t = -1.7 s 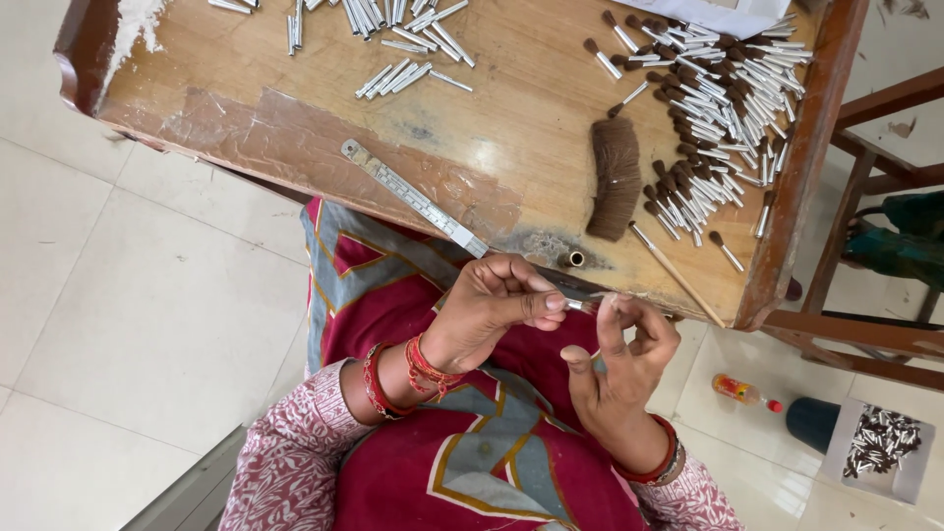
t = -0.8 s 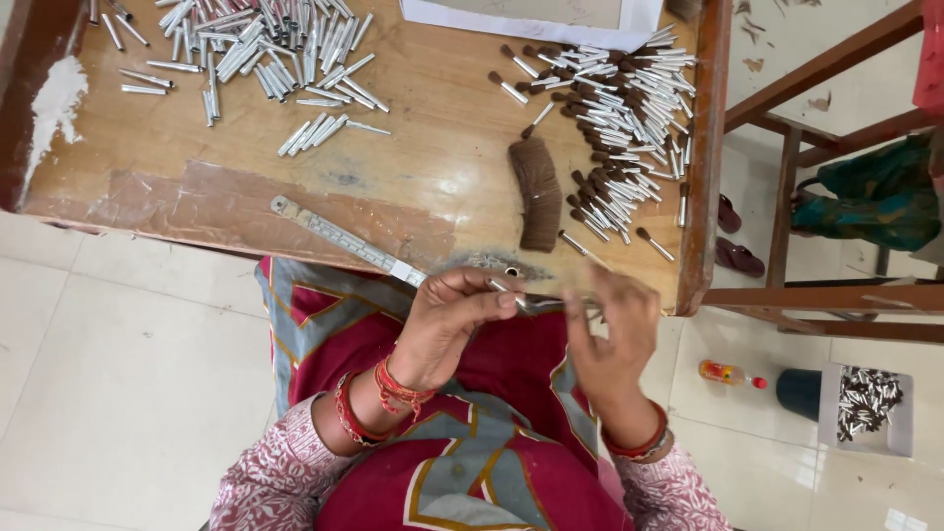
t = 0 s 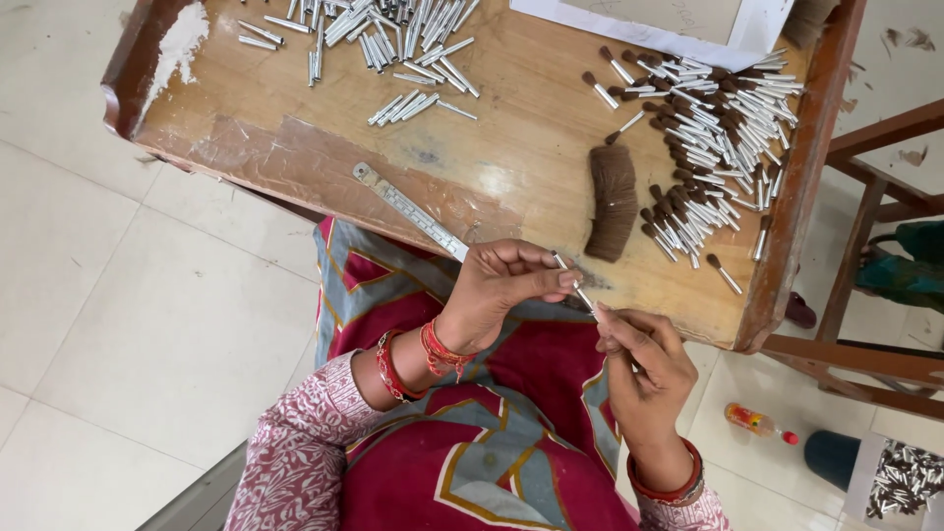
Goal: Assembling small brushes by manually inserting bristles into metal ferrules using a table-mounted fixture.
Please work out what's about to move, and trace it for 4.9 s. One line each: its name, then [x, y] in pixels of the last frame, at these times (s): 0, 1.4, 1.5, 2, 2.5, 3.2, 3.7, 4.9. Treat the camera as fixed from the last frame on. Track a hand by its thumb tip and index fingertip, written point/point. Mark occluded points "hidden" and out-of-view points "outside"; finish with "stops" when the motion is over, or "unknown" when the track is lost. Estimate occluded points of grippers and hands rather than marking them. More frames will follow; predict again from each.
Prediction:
silver ferrule with brown bristles: [565, 268] [564, 302] [565, 300] [550, 292] [526, 285] [505, 272] [595, 261] hidden
thin wooden stick with metal tip: [615, 339] [685, 290] stops
left hand: [556, 277]/[556, 265] [555, 320]/[559, 301] [555, 321]/[557, 300] [543, 317]/[538, 286] [474, 303]/[490, 281] [447, 270]/[467, 240] [480, 261]/[476, 227] [616, 257]/[664, 169]
right hand: [606, 334]/[603, 310] [579, 298]/[579, 288] [580, 295]/[582, 285] [559, 306]/[565, 293] [532, 301]/[535, 288] [513, 291]/[512, 271] [599, 279]/[605, 260] [623, 285]/[626, 272]

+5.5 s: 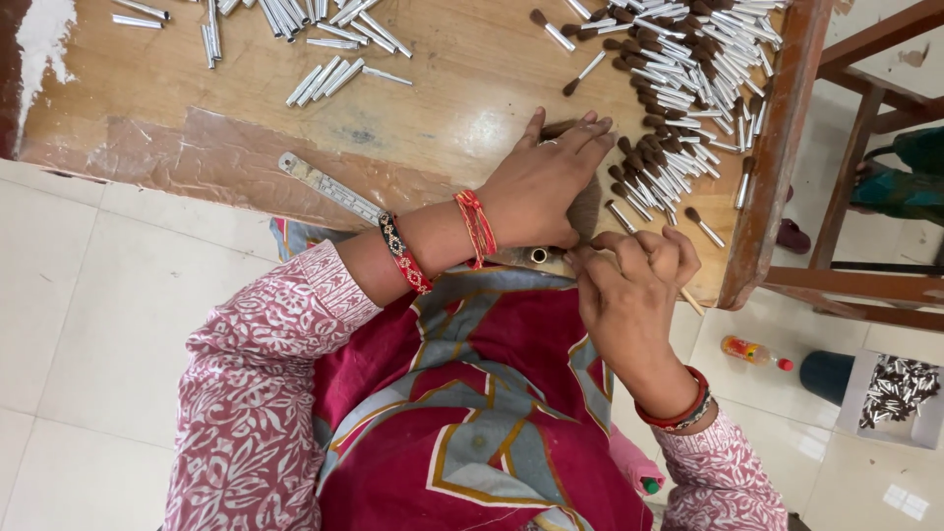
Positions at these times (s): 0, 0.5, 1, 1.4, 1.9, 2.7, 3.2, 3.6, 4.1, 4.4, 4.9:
small brass shaping cup: [538, 255] [538, 255] [538, 255] [538, 255] [538, 255] [538, 255] [553, 277] [551, 284] [545, 294] [546, 289] [546, 262]
small tuft of brown bristles: hidden [567, 262] [557, 264] [552, 284] [546, 312] [573, 298] [560, 268] [560, 284] [548, 295] [548, 288] [545, 262]
left hand: [566, 239]/[611, 133] [569, 226]/[607, 133] [540, 235]/[536, 152] [484, 278]/[477, 241] [530, 314]/[536, 309] [508, 292]/[510, 288] [533, 285]/[548, 263] [532, 291]/[542, 265] [528, 309]/[525, 227] [521, 302]/[526, 216] [374, 127]/[358, 106]
right hand: [578, 261]/[580, 259] [580, 274]/[574, 268] [570, 276]/[564, 255] [567, 285]/[566, 273] [558, 321]/[555, 311] [582, 301]/[585, 294] [567, 279]/[569, 267] [552, 298]/[565, 259] [547, 319]/[550, 281] [545, 304]/[550, 276] [538, 273]/[550, 255]

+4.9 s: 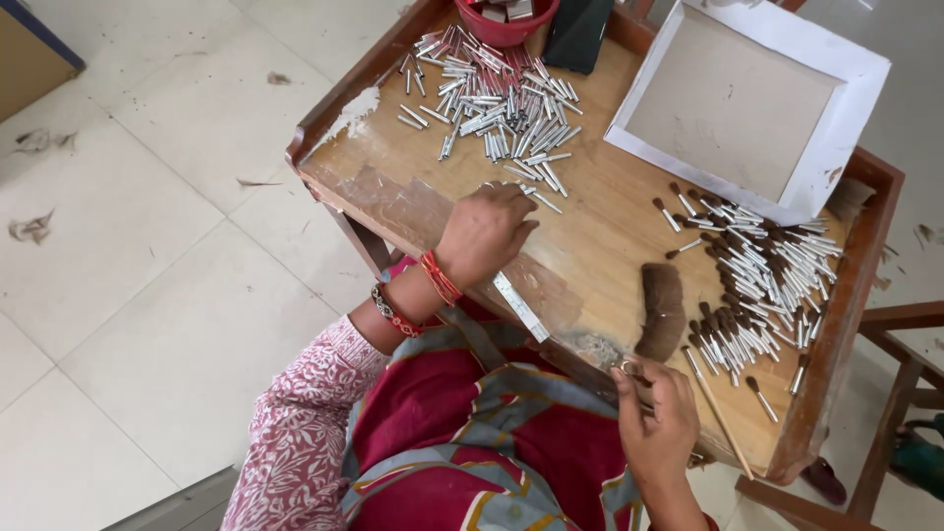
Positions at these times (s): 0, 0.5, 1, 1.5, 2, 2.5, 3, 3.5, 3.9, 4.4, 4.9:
small tuft of brown bristles: [628, 366] [622, 367] [626, 370] [621, 359] [628, 362] [624, 363] [630, 365] [649, 381] [626, 403] [626, 418] [606, 418]
left hand: [537, 226]/[533, 210] [524, 203]/[528, 196] [586, 329]/[584, 301] [616, 388]/[609, 355] [628, 380]/[620, 351] [614, 372]/[618, 356] [609, 372]/[617, 360] [617, 385]/[615, 374] [611, 398]/[620, 413] [601, 410]/[605, 415] [584, 413]/[586, 412]
right hand: [620, 373]/[634, 362] [616, 378]/[627, 363] [614, 377]/[625, 368] [625, 385]/[632, 358] [625, 388]/[632, 363] [624, 384]/[633, 362] [626, 375]/[628, 357] [654, 389]/[653, 380] [638, 414]/[642, 405] [659, 432]/[656, 419] [611, 439]/[603, 392]

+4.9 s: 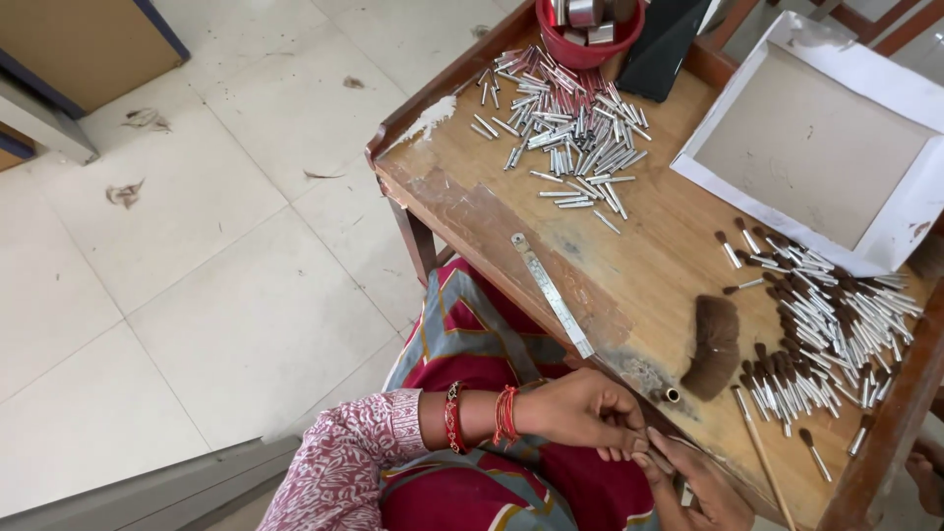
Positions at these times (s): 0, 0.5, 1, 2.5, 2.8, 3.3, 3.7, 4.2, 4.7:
small tuft of brown bristles: [658, 457] [640, 448] [684, 469] hidden hidden [681, 454] [681, 453] [677, 457] [676, 446]
silver metal ferrule: hidden hidden hidden [660, 262] [660, 314] [660, 412] [668, 448] [670, 454] [663, 444]
left hand: [638, 446]/[638, 446] [630, 448]/[633, 452] [594, 207]/[595, 208] [654, 278]/[667, 256] [670, 478]/[671, 469] [650, 425]/[669, 403] [659, 426]/[662, 422] [661, 431]/[660, 433] [655, 427]/[653, 423]
right hand: [658, 481]/[655, 430] [648, 460]/[653, 443] [685, 471]/[693, 458] [724, 445]/[716, 424] [744, 435]/[738, 418] [706, 464]/[705, 454] [688, 465]/[694, 456] [683, 464]/[690, 455] [677, 456]/[689, 441]

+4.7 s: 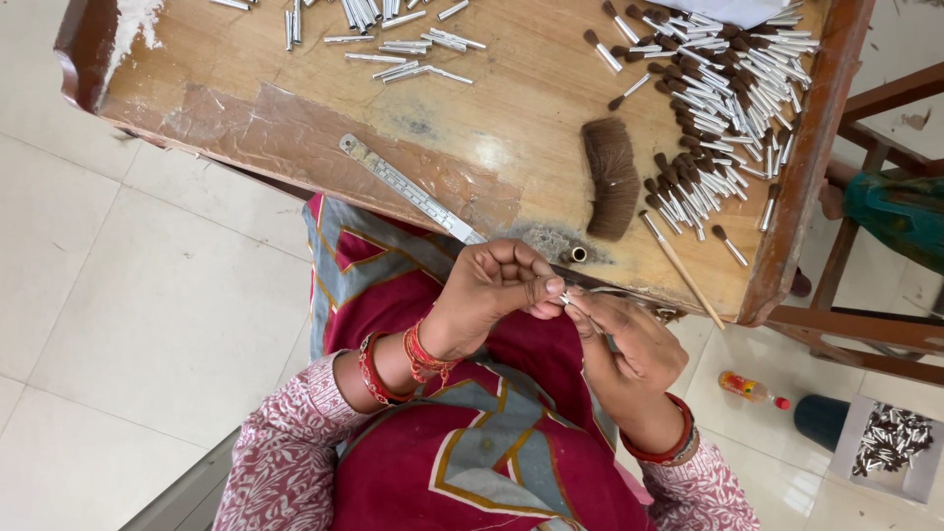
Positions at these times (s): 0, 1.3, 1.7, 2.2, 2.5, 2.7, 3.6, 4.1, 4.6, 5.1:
thin wooden stick with metal tip: [683, 270] [683, 270] [683, 270] [683, 270] [683, 270] [683, 270] [609, 310] [650, 294] [684, 267] [684, 267]
small tuft of brown bristles: [572, 299] [585, 311] [585, 311] [594, 302] hidden hidden hidden hidden hidden hidden
silver metal ferrule: [563, 296] [570, 302] [573, 307] [577, 299] [571, 302] [569, 293] [554, 248] [553, 230] [573, 267] [557, 283]
left hand: [551, 283]/[550, 278] [553, 297]/[554, 284] [555, 298]/[558, 290] [551, 290]/[551, 283] [551, 295]/[552, 285] [560, 299]/[568, 282] [547, 254]/[552, 243] [543, 253]/[550, 234] [562, 279]/[561, 261] [549, 305]/[547, 287]
right hand: [577, 308]/[583, 289] [589, 325]/[593, 297] [588, 322]/[592, 300] [563, 334]/[597, 291] [572, 316]/[589, 289] [585, 306]/[599, 287] [597, 306]/[597, 286] [634, 282]/[636, 266] [592, 275]/[599, 257] [573, 277]/[577, 265]

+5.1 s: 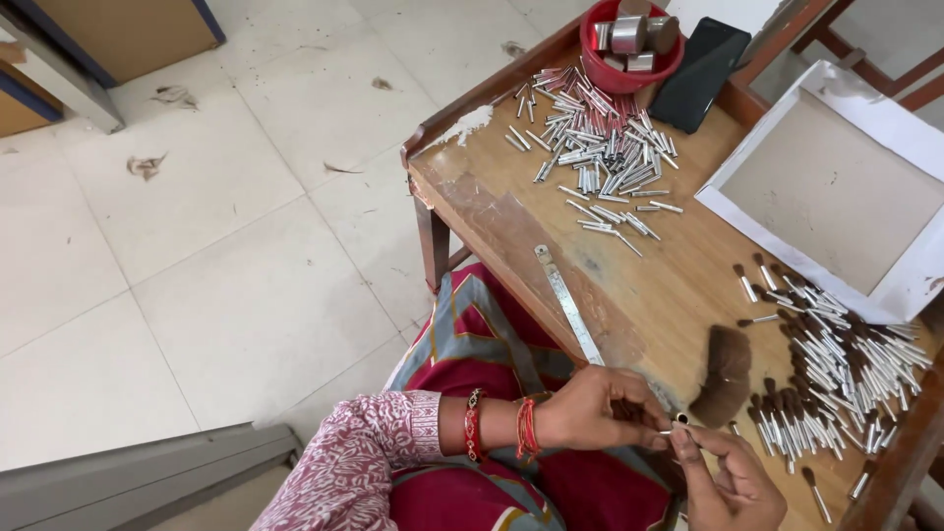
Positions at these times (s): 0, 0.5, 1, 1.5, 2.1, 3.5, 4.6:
silver metal ferrule: [665, 434] [672, 432] [664, 426] [624, 385] [621, 380] [668, 455] hidden
left hand: [656, 446]/[658, 430] [662, 449]/[669, 427] [607, 438]/[631, 430] [575, 351]/[602, 334] [576, 355]/[603, 338] [666, 466]/[665, 453] [725, 402]/[769, 356]
right hand: [679, 438]/[685, 430] [683, 434]/[692, 428] [652, 434]/[652, 435] [626, 400]/[634, 381] [622, 398]/[629, 380] [677, 459]/[678, 458] [746, 478]/[731, 436]

